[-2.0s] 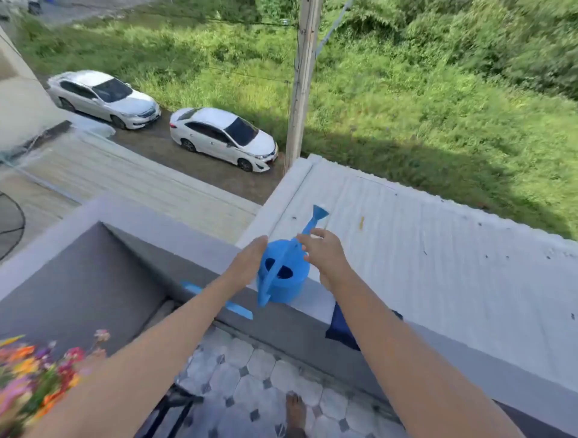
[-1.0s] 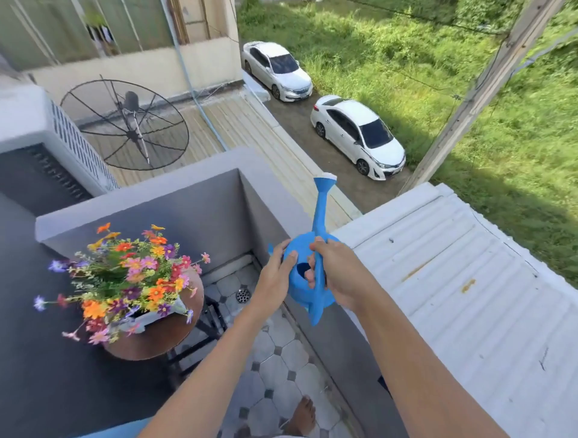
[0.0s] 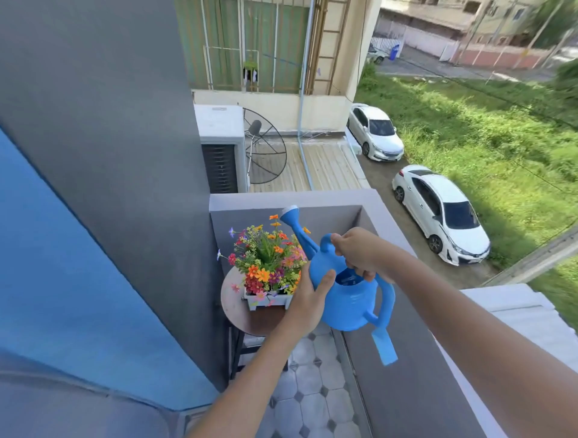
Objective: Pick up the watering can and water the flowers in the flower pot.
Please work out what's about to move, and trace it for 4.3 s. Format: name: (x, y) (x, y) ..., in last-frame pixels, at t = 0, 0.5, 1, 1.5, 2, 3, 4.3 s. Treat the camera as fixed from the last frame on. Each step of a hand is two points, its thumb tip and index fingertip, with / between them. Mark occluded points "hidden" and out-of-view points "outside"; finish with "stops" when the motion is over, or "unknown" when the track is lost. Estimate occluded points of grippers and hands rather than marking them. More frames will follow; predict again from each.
blue plastic watering can: (344, 289) (340, 296) (351, 310) (375, 303) (354, 303) (383, 323) (409, 331)
left hand: (337, 268)/(330, 257) (322, 277)/(321, 270) (332, 288)/(329, 277) (355, 280)/(351, 272) (338, 281)/(330, 273) (360, 304)/(356, 294) (384, 315)/(373, 303)
right hand: (334, 236)/(336, 254) (323, 241)/(325, 256) (336, 252)/(337, 271) (353, 245)/(362, 267) (328, 252)/(340, 270) (354, 268)/(367, 289) (375, 278)/(389, 297)

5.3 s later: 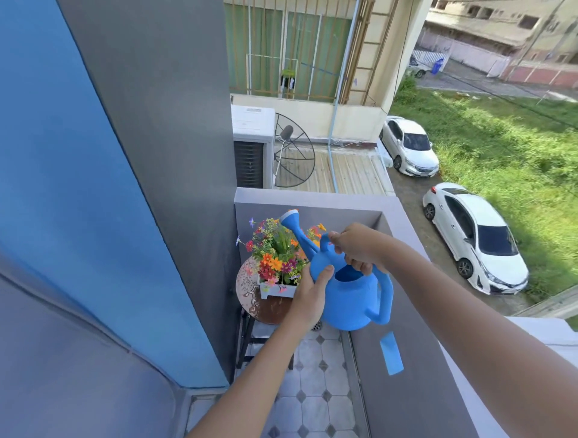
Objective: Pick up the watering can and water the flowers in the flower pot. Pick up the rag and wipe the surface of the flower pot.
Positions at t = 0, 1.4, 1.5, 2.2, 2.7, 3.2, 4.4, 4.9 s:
blue plastic watering can: (347, 289) (351, 269) (363, 280) (468, 345) (502, 382) (510, 388) (502, 394) (502, 394)
left hand: (332, 266)/(329, 262) (340, 244)/(336, 242) (352, 255)/(350, 252) (481, 318)/(467, 310) (522, 358)/(507, 358) (511, 364)/(511, 364) outside outside
right hand: (338, 240)/(340, 255) (340, 217)/(345, 236) (355, 226)/(359, 247) (500, 299)/(494, 318) (566, 365)/(543, 366) (564, 377)/(545, 377) outside/(567, 435) outside

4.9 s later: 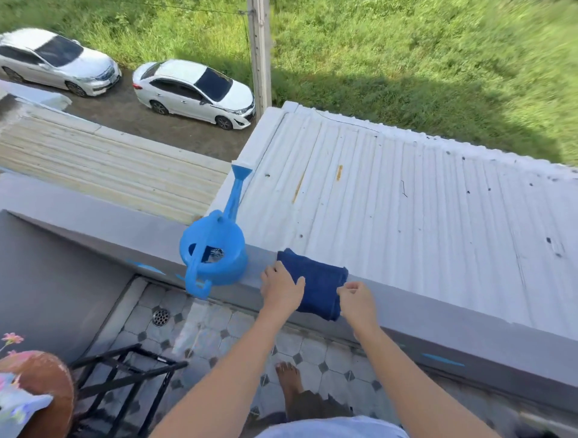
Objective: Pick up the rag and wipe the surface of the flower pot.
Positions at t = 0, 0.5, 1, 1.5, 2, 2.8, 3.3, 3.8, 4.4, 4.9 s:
dark blue rag: (314, 284) (309, 297) (141, 372) (65, 406) (60, 389) outside outside outside outside outside
white flower pot with colorful flowers: (16, 397) (16, 397) (16, 397) (16, 397) outside outside outside outside outside outside
left hand: (301, 276)/(279, 265) (306, 291)/(290, 301) (104, 372)/(116, 369) outside/(19, 427) (9, 423)/(1, 417) outside outside outside outside outside
right hand: (341, 292)/(341, 292) (326, 290)/(328, 303) (137, 354)/(141, 347) (44, 387)/(61, 380) (48, 370)/(60, 366) outside outside outside outside outside

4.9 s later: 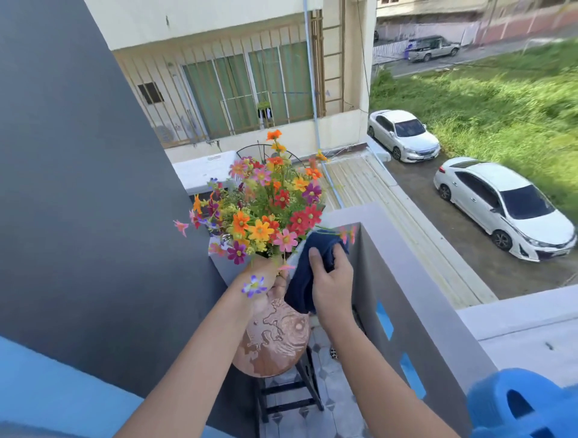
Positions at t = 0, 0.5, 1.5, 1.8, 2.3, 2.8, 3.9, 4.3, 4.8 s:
dark blue rag: (312, 266) (339, 236) (356, 234) (361, 223) (341, 267) (328, 267) (313, 245) (321, 265) (329, 236)
white flower pot with colorful flowers: (269, 217) (267, 218) (268, 205) (288, 205) (291, 201) (275, 210) (254, 198) (257, 192) (261, 191)
left hand: (279, 264)/(279, 266) (270, 261)/(274, 266) (262, 245)/(255, 244) (265, 243)/(254, 245) (246, 231)/(246, 234) (289, 226)/(275, 249) (264, 237)/(265, 240) (259, 233)/(262, 238) (268, 233)/(271, 240)
right hand: (312, 250)/(312, 255) (335, 221)/(343, 231) (355, 205)/(356, 211) (328, 197)/(345, 199) (331, 222)/(359, 217) (313, 226)/(331, 226) (301, 226)/(307, 234) (311, 273)/(319, 277) (320, 211)/(337, 223)

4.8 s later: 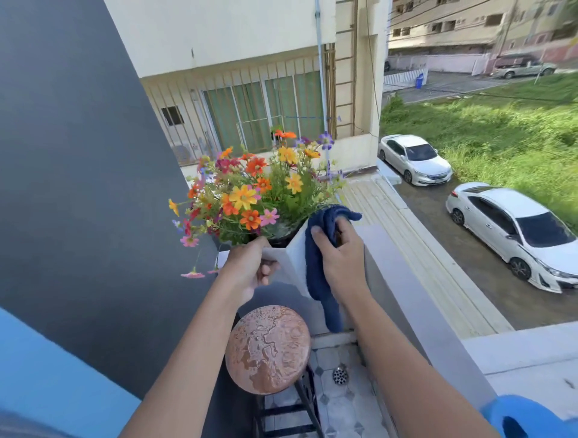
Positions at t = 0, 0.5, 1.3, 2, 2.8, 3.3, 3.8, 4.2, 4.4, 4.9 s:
dark blue rag: (323, 253) (322, 263) (350, 232) (353, 282) (327, 297) (315, 282) (313, 302) (335, 254) (342, 243) (328, 263)
white flower pot with colorful flowers: (264, 210) (266, 201) (273, 209) (283, 225) (280, 234) (273, 222) (278, 221) (268, 225) (266, 219) (247, 213)
left hand: (268, 249)/(270, 255) (267, 239)/(270, 245) (260, 248)/(265, 260) (248, 247)/(242, 256) (291, 266)/(262, 268) (266, 258)/(278, 270) (264, 258)/(277, 274) (266, 262)/(283, 273) (266, 256)/(281, 269) (249, 249)/(265, 257)
right hand: (317, 230)/(331, 241) (309, 261)/(314, 270) (346, 195)/(347, 200) (337, 228)/(345, 223) (323, 252)/(343, 254) (306, 296)/(310, 303) (308, 304)/(314, 313) (334, 233)/(337, 241) (339, 225)/(341, 228) (330, 249)/(328, 249)

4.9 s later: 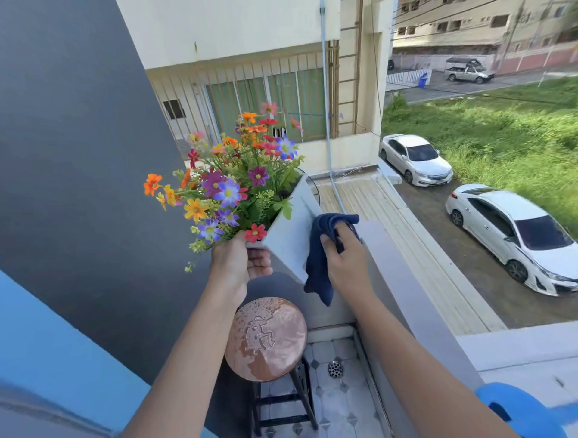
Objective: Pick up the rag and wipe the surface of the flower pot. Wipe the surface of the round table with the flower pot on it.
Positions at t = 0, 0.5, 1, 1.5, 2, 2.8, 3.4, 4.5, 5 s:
dark blue rag: (325, 251) (331, 176) (331, 239) (312, 272) (285, 292) (252, 319) (297, 312) (247, 346) (292, 340)
white flower pot with colorful flowers: (248, 200) (250, 208) (256, 202) (248, 223) (235, 224) (227, 238) (227, 238) (230, 242) (231, 243)
left hand: (250, 235)/(265, 243) (260, 239)/(268, 250) (261, 239)/(274, 247) (255, 258)/(268, 264) (235, 258)/(247, 262) (223, 268)/(234, 265) (222, 267)/(230, 269) (230, 266)/(238, 266) (231, 268)/(238, 268)
right hand: (327, 238)/(326, 237) (311, 196)/(351, 144) (326, 230)/(329, 209) (306, 266)/(308, 250) (287, 277)/(290, 265) (242, 336)/(243, 321) (304, 333)/(300, 317) (237, 371)/(236, 351) (298, 354)/(300, 339)

